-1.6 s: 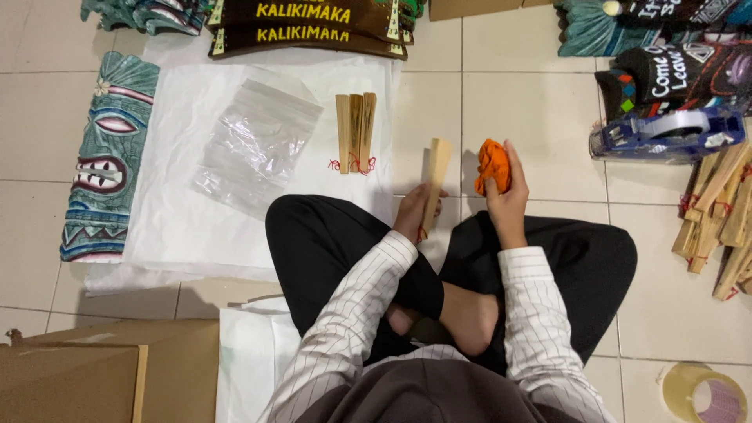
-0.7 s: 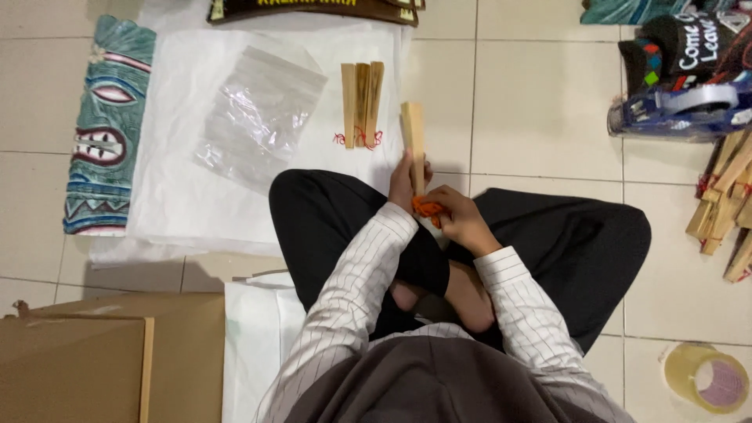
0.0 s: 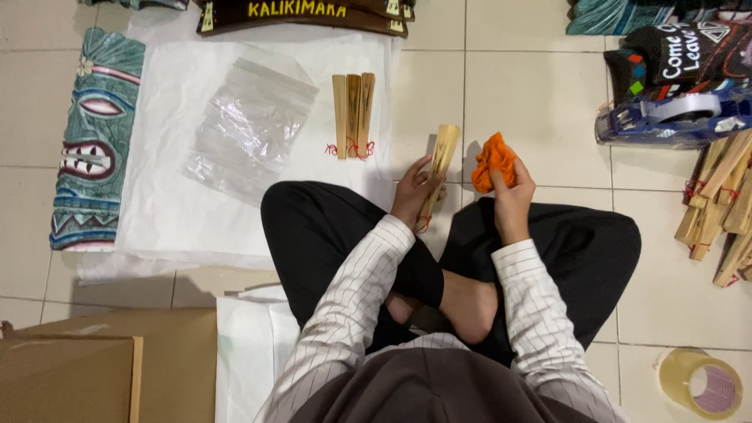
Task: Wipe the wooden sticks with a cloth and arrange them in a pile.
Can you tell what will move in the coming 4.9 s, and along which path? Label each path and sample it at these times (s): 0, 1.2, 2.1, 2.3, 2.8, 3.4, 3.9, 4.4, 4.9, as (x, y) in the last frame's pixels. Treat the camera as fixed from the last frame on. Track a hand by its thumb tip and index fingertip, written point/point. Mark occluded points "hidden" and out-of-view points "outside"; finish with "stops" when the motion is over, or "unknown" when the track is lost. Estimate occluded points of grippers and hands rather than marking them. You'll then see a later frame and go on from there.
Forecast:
folded wooden fan with red string: (437, 176) (422, 167) (423, 173) (407, 173) (416, 170) (431, 162) (446, 171) (434, 161) (429, 158)
orange cloth: (493, 163) (471, 190) (428, 193) (426, 233) (501, 168) (476, 168) (492, 154) (494, 161) (502, 168)
left hand: (441, 175)/(429, 157) (413, 161)/(411, 146) (418, 166)/(420, 157) (400, 163)/(402, 155) (411, 160)/(410, 149) (433, 169)/(424, 150) (447, 183)/(440, 162) (438, 172)/(424, 148) (437, 171)/(420, 151)
right hand: (491, 165)/(500, 145) (474, 193)/(464, 175) (433, 197)/(422, 189) (432, 233)/(418, 228) (490, 173)/(504, 156) (481, 177)/(473, 167) (499, 168)/(485, 150) (491, 155)/(491, 149) (504, 155)/(502, 169)

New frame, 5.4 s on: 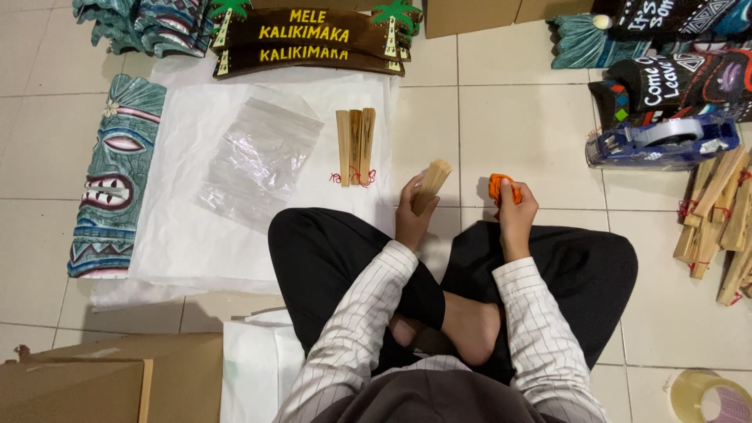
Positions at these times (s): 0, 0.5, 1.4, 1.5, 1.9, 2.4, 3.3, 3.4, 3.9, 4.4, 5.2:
folded wooden fan with red string: (429, 187) (419, 187) (431, 195) (431, 199) (427, 207) (409, 201) (441, 208) (440, 206) (434, 208) (434, 212) (440, 204)
orange cloth: (503, 189) (515, 197) (494, 167) (471, 175) (461, 187) (434, 228) (488, 186) (477, 188) (473, 186) (464, 188) (482, 183)
left hand: (439, 198)/(420, 175) (432, 195)/(415, 179) (424, 179)/(435, 179) (427, 183)/(434, 181) (429, 188)/(435, 189) (404, 181)/(412, 180) (451, 201)/(444, 189) (451, 198)/(442, 187) (433, 189)/(431, 179) (439, 194)/(439, 182) (443, 198)/(442, 183)
right hand: (506, 180)/(501, 187) (531, 179)/(520, 199) (484, 173)/(491, 160) (463, 185)/(467, 173) (457, 193)/(455, 185) (428, 237)/(425, 231) (482, 181)/(487, 177) (469, 188)/(474, 182) (468, 188)/(477, 177) (462, 193)/(459, 182) (482, 187)/(476, 178)

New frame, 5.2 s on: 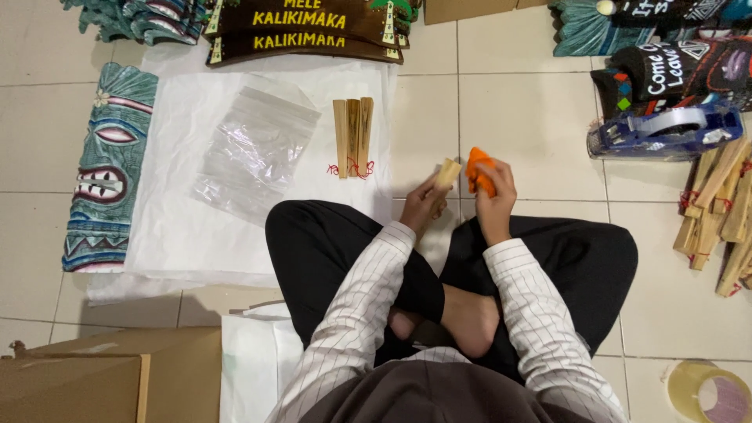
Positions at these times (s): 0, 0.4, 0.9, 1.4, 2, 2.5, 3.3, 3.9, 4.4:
folded wooden fan with red string: (438, 192) (433, 194) (449, 193) (443, 189) (433, 202) (423, 196) (432, 203) (439, 200) (438, 200)
orange cloth: (481, 170) (479, 172) (476, 176) (497, 170) (462, 176) (440, 192) (447, 188) (466, 189) (468, 181)
left hand: (441, 185)/(440, 171) (434, 181)/(436, 166) (449, 191)/(450, 180) (445, 187)/(443, 173) (437, 178)/(440, 175) (415, 170)/(415, 170) (426, 177)/(427, 171) (447, 184)/(439, 171) (443, 183)/(442, 172)
right hand: (481, 174)/(475, 165) (482, 176)/(476, 164) (482, 179)/(467, 173) (506, 173)/(492, 161) (462, 185)/(457, 171) (444, 201)/(432, 193) (443, 197)/(438, 182) (455, 184)/(461, 171) (460, 180)/(466, 169)

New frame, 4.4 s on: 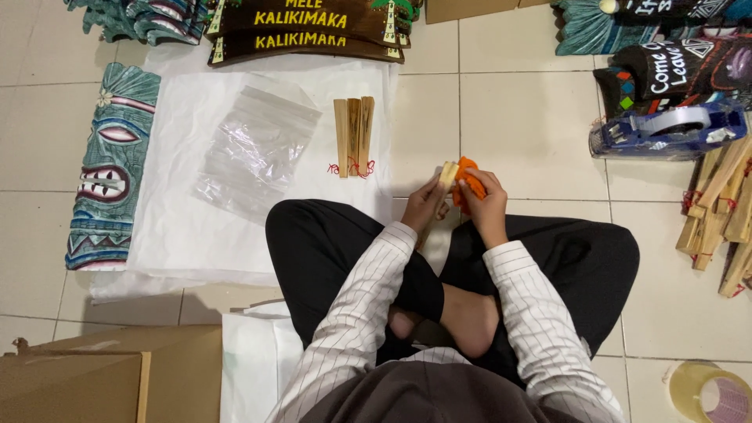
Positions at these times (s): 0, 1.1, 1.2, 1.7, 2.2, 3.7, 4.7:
folded wooden fan with red string: (437, 200) (412, 191) (414, 194) (403, 194) (407, 195) (435, 214) (422, 197)
orange cloth: (468, 181) (434, 200) (432, 194) (447, 216) (500, 196) (456, 173) (515, 175)
left hand: (442, 184)/(442, 172) (393, 168)/(417, 160) (397, 169)/(421, 163) (381, 173)/(400, 164) (389, 171)/(411, 168) (445, 180)/(446, 183) (410, 166)/(431, 166)
right hand: (459, 180)/(465, 169) (441, 204)/(434, 208) (440, 202)/(426, 201) (454, 225)/(446, 223) (497, 183)/(511, 204) (459, 186)/(449, 173) (521, 174)/(524, 140)

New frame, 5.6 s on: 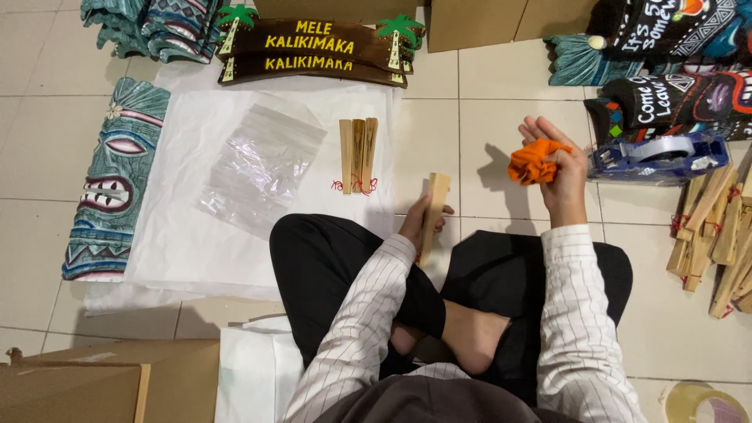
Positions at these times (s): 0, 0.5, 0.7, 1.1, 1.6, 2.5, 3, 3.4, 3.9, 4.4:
folded wooden fan with red string: (432, 216) (432, 215) (431, 220) (430, 216) (408, 201) (429, 215) (437, 218) (436, 217) (436, 216) (430, 213)
orange cloth: (536, 162) (484, 186) (443, 186) (441, 188) (438, 228) (467, 191) (477, 193) (473, 196) (474, 197) (483, 193)
left hand: (429, 190)/(443, 195) (427, 192)/(442, 191) (432, 191)/(440, 194) (431, 190)/(436, 190) (392, 180)/(417, 180) (427, 194)/(431, 189) (446, 203)/(442, 193) (446, 201)/(440, 189) (445, 200)/(439, 187) (436, 195)/(430, 183)
right hand: (544, 163)/(538, 119) (480, 178)/(488, 164) (441, 193)/(434, 183) (446, 197)/(436, 185) (443, 237)/(426, 215) (467, 194)/(464, 180) (481, 194)/(475, 178) (479, 191)/(473, 177) (477, 191)/(474, 178) (487, 192)/(483, 177)

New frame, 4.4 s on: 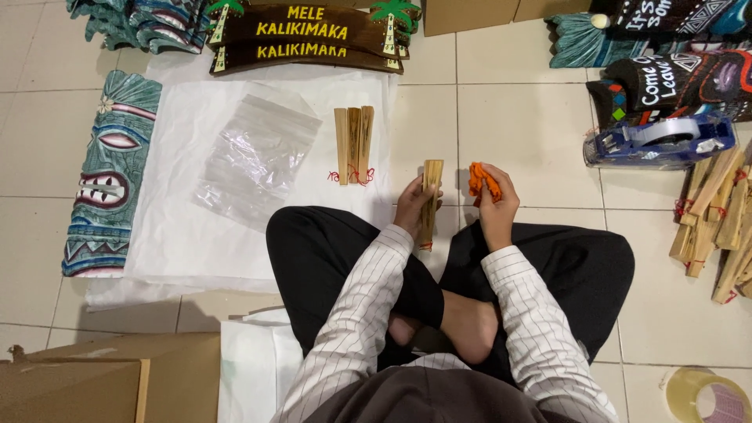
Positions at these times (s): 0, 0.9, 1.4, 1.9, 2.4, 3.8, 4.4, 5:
folded wooden fan with red string: (430, 203) (446, 222) (428, 202) (417, 194) (414, 195) (437, 212) stops
orange cloth: (483, 182) (497, 175) (445, 202) (447, 222) (452, 222) (480, 188) (472, 190) (473, 188)
left hand: (435, 185)/(430, 172) (460, 207)/(452, 191) (428, 182)/(423, 173) (410, 175)/(410, 170) (403, 175)/(410, 175) (446, 194)/(442, 186) (452, 198)/(447, 189) (451, 199)/(446, 187)
right hand: (486, 180)/(483, 166) (498, 167)/(496, 154) (440, 203)/(435, 190) (450, 227)/(441, 212) (456, 227)/(447, 215) (478, 184)/(482, 176) (466, 187)/(469, 175) (469, 183)/(470, 173)

